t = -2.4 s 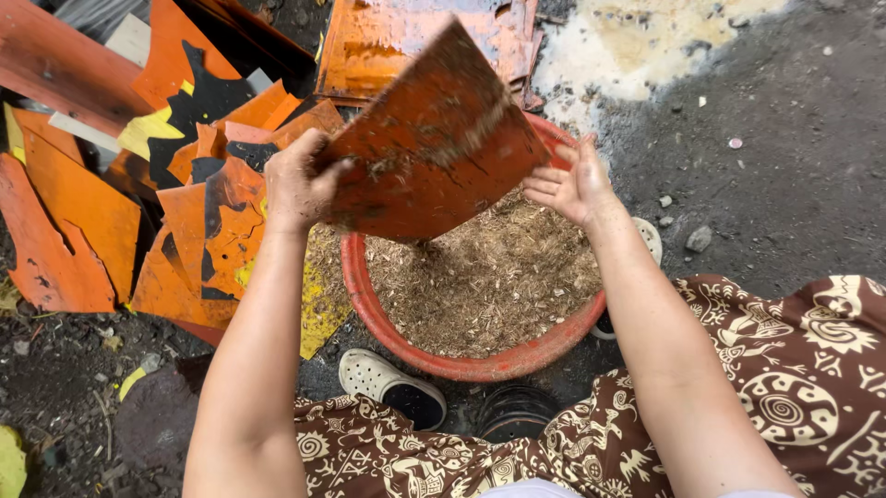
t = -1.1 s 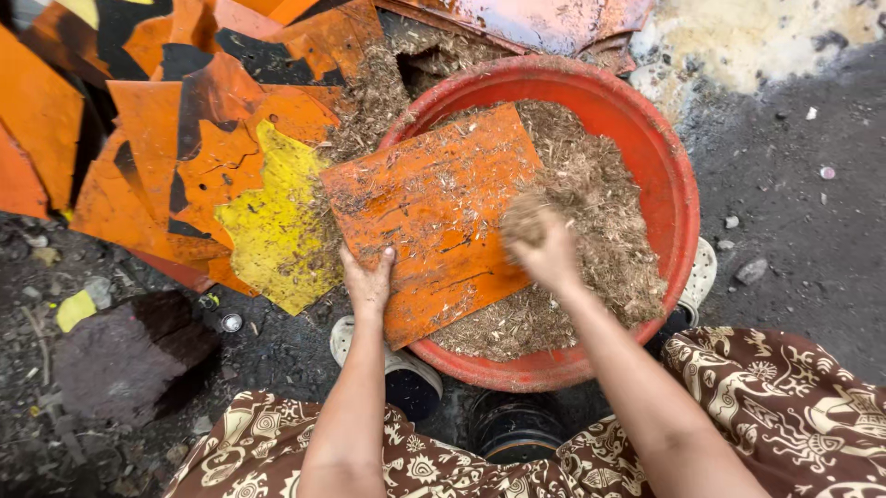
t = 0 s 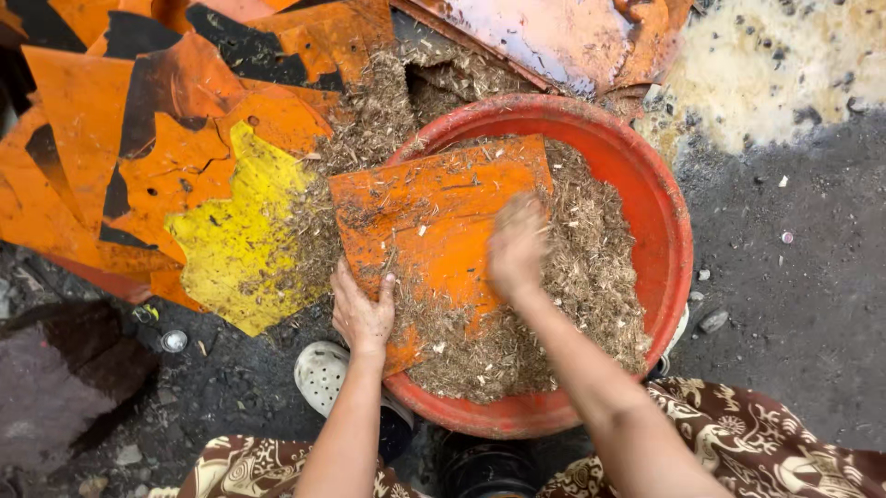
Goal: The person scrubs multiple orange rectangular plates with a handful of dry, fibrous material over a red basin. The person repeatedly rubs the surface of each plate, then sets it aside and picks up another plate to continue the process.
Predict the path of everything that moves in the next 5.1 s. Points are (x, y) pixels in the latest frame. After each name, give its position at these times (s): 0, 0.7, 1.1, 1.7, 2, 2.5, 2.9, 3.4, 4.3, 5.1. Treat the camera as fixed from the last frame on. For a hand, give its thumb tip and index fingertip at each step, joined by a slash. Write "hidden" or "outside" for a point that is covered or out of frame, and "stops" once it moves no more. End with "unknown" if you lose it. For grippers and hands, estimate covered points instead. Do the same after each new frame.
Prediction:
orange rectangular plate: (443, 242) (444, 239) (448, 243) (452, 250) (453, 247) (453, 248) (463, 251) (463, 246) (463, 241) (463, 249)
handful of dry brown fibers: (519, 221) (441, 249) (540, 201) hidden hidden hidden hidden hidden hidden hidden
left hand: (391, 277)/(337, 259) (392, 278)/(342, 266) (393, 281)/(343, 265) (396, 288)/(343, 268) (393, 281)/(342, 266) (401, 280)/(354, 265) stops
right hand: (512, 219)/(526, 192) (426, 272)/(429, 226) (524, 203)/(552, 175) (523, 248)/(560, 222) (404, 243)/(407, 210) (532, 164)/(534, 140) (412, 208)/(392, 185) (395, 248)/(373, 230) (419, 238)/(400, 219) (615, 228)/(628, 204)

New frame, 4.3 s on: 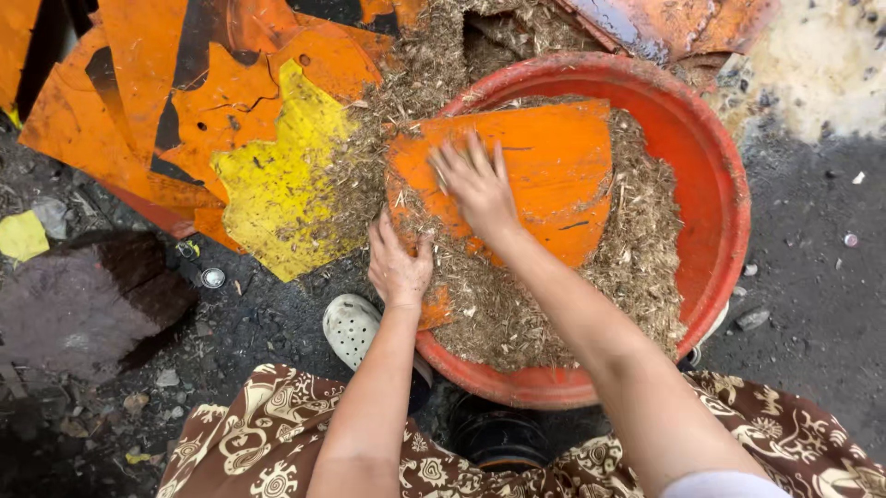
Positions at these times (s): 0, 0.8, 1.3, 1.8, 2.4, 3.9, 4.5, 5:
orange rectangular plate: (501, 208) (498, 216) (496, 218) (496, 225) (495, 214) (508, 216) (507, 213) (494, 212)
handful of dry brown fibers: hidden hidden (647, 206) (541, 214) (496, 179) (444, 213) (456, 216) (579, 147)
left hand: (427, 241)/(381, 212) (428, 244)/(384, 213) (430, 244)/(385, 214) (430, 239)/(383, 210) (431, 236)/(384, 204) (424, 247)/(402, 199) stops
right hand: (458, 196)/(443, 172) (657, 225)/(677, 202) (638, 201)/(669, 177) (509, 224)/(545, 182) (488, 199)/(500, 173) (433, 226)/(428, 210) (430, 222)/(436, 210) (565, 115)/(574, 133)

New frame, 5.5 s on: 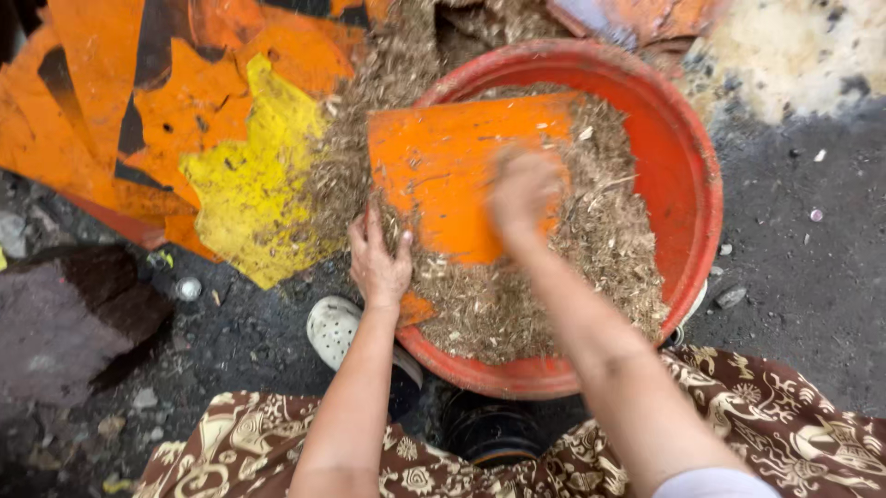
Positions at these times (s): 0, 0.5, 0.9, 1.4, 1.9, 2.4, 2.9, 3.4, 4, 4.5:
orange rectangular plate: (473, 205) (486, 213) (489, 196) (497, 200) (502, 181) (488, 195) (489, 195) (488, 213) stops
handful of dry brown fibers: (523, 173) (497, 148) (419, 235) (429, 277) (497, 281) (456, 279) (485, 293) (563, 218) (523, 313) (477, 352)
left hand: (407, 235)/(372, 200) (408, 153)/(383, 143) (406, 130)/(405, 124) (409, 128)/(400, 116) (411, 122)/(400, 108) (420, 245)/(383, 221) (424, 248)/(404, 249) (441, 262)/(415, 248) (448, 248)/(404, 226) (442, 250)/(399, 233)
right hand: (503, 185)/(510, 181) (489, 150)/(497, 143) (420, 252)/(410, 245) (417, 288)/(402, 277) (503, 300)/(487, 297) (443, 286)/(453, 275) (462, 295)/(460, 288) (554, 212)/(559, 215) (493, 329)/(498, 325) (479, 366)/(480, 354)

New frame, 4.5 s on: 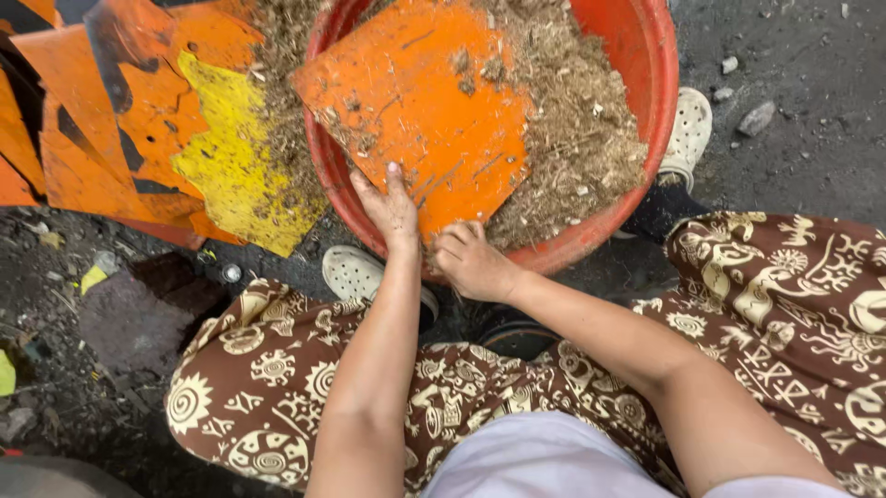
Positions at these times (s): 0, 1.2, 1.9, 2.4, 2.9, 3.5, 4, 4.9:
orange rectangular plate: (422, 118) (390, 150) (393, 140) (383, 152) (392, 139) (379, 137) (376, 136) (385, 146)
handful of dry brown fibers: (450, 252) (537, 158) (490, 162) (395, 121) (402, 84) (491, 57) (463, 49) (529, 142)
left hand: (393, 170)/(354, 170) (332, 203)/(313, 194) (435, 232)/(393, 151) (434, 231)/(399, 153) (433, 226)/(402, 147) (433, 224)/(395, 145) (429, 225)/(393, 144) (436, 233)/(401, 151)
right hand: (456, 265)/(453, 253) (530, 151)/(537, 149) (466, 170)/(475, 163) (376, 107)/(382, 102) (385, 99)/(384, 89) (477, 61)/(478, 61) (442, 56)/(444, 53) (505, 124)/(513, 132)

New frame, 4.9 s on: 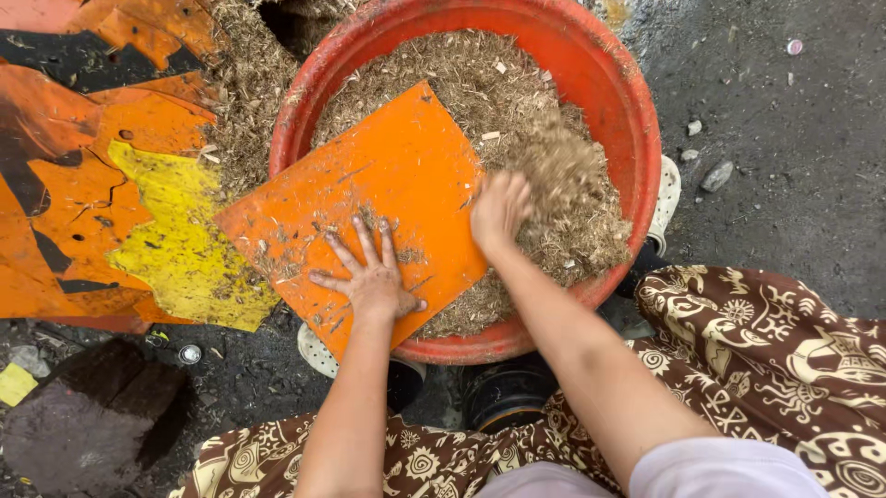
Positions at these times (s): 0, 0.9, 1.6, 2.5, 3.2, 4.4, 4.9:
orange rectangular plate: (364, 221) (372, 228) (319, 234) (319, 205) (334, 217) (410, 153) (458, 99)
handful of dry brown fibers: (509, 194) (500, 239) (427, 251) (487, 149) (349, 134) hidden hidden
left hand: (426, 305)/(381, 224) (406, 280)/(349, 224) (261, 291)/(233, 289) (272, 284)/(225, 266) (305, 279)/(254, 261) (252, 276)/(204, 263) (230, 328)/(213, 314)
right hand: (484, 178)/(491, 183) (480, 240)/(484, 233) (411, 251)/(412, 248) (447, 161)/(454, 154) (342, 154)/(356, 99) (524, 171)/(523, 163) (653, 117)/(669, 81)

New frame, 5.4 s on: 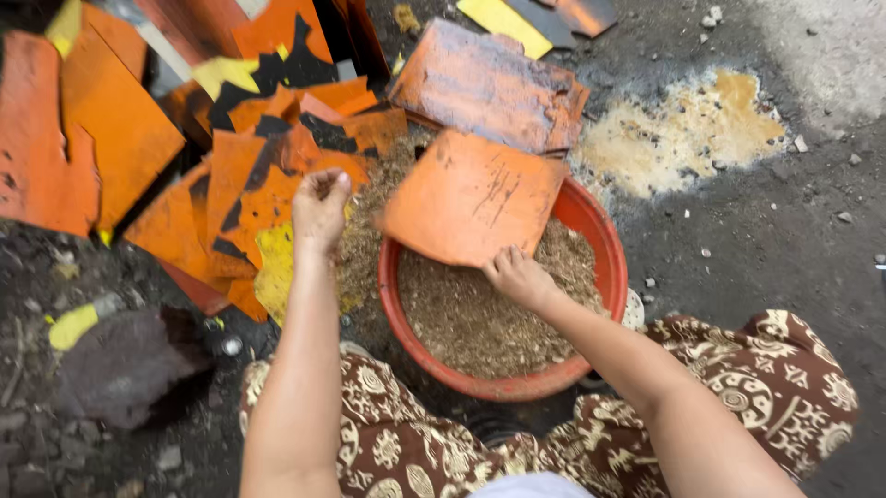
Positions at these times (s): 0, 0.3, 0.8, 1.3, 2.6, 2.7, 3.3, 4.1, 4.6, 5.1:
orange rectangular plate: (473, 198) (484, 140) (488, 209) outside hidden hidden hidden hidden hidden hidden
wet, stained orange plate with jagged edge: (485, 87) (485, 87) (485, 87) (485, 87) (504, 37) (502, 26) (526, 161) (437, 200) (422, 216) (438, 225)
left hand: (345, 174)/(339, 171) (340, 157)/(334, 152) (349, 152)/(343, 145) (361, 172)/(354, 163) (348, 152)/(336, 140) (353, 151)/(342, 138) (381, 171)/(373, 159) (386, 206)/(373, 186) (353, 265)/(331, 255) (406, 285)/(369, 275)
right hand: (504, 270)/(496, 258) (553, 182)/(543, 172) (596, 208)/(590, 205) (688, 35)/(672, 17) (588, 101)/(587, 95) (585, 101)/(589, 89) (599, 249)/(599, 235) (495, 304)/(505, 264) (492, 334)/(479, 316) (508, 269)/(515, 253)

